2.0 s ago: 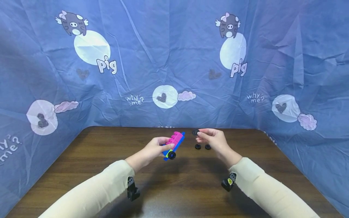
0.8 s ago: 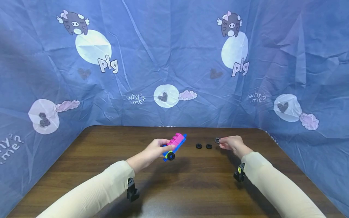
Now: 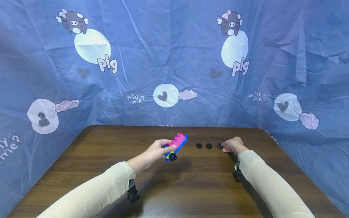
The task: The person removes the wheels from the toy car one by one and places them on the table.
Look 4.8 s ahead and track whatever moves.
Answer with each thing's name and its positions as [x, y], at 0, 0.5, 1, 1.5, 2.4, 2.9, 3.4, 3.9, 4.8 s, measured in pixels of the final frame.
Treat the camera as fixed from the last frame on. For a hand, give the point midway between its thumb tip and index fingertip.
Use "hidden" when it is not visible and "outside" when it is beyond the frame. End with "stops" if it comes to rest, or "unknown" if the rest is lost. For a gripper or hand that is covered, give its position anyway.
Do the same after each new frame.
pink and blue toy car: [176, 145] [176, 147] [177, 147] [178, 147] [177, 144] [177, 142] [178, 141] [179, 140] [182, 141]
black toy wheel: [173, 157] [173, 158] [174, 159] [175, 158] [175, 154] [176, 153] [176, 151] [178, 151] [181, 153]
left hand: [174, 144] [174, 144] [175, 145] [177, 145] [176, 143] [177, 142] [178, 140] [180, 139] [182, 140]
right hand: [219, 144] [220, 144] [220, 144] [219, 142] [208, 142] [202, 144] [193, 144] [182, 151] [178, 154]

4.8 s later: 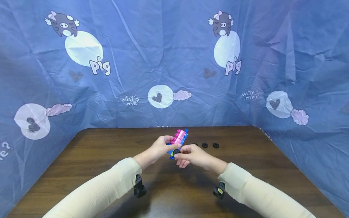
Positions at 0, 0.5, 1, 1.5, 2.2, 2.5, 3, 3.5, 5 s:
black toy wheel: [177, 153] [177, 152] [175, 152] [176, 152] [177, 148] [179, 147] [191, 141] [201, 138] [225, 143]
right hand: [174, 155] [174, 153] [173, 153] [174, 153] [175, 148] [179, 147] [190, 141] [200, 137] [223, 141]

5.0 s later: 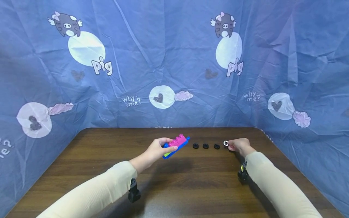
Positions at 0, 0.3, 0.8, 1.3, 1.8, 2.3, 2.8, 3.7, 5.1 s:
pink and blue toy car: [176, 145] [175, 145] [174, 145] [175, 144] [175, 143] [177, 144] [177, 144] [176, 140] [170, 141]
left hand: [174, 142] [174, 143] [172, 143] [173, 142] [171, 142] [173, 142] [173, 142] [168, 136] [161, 137]
right hand: [224, 142] [225, 144] [226, 144] [222, 142] [215, 139] [204, 138] [189, 141] [185, 138] [178, 138]

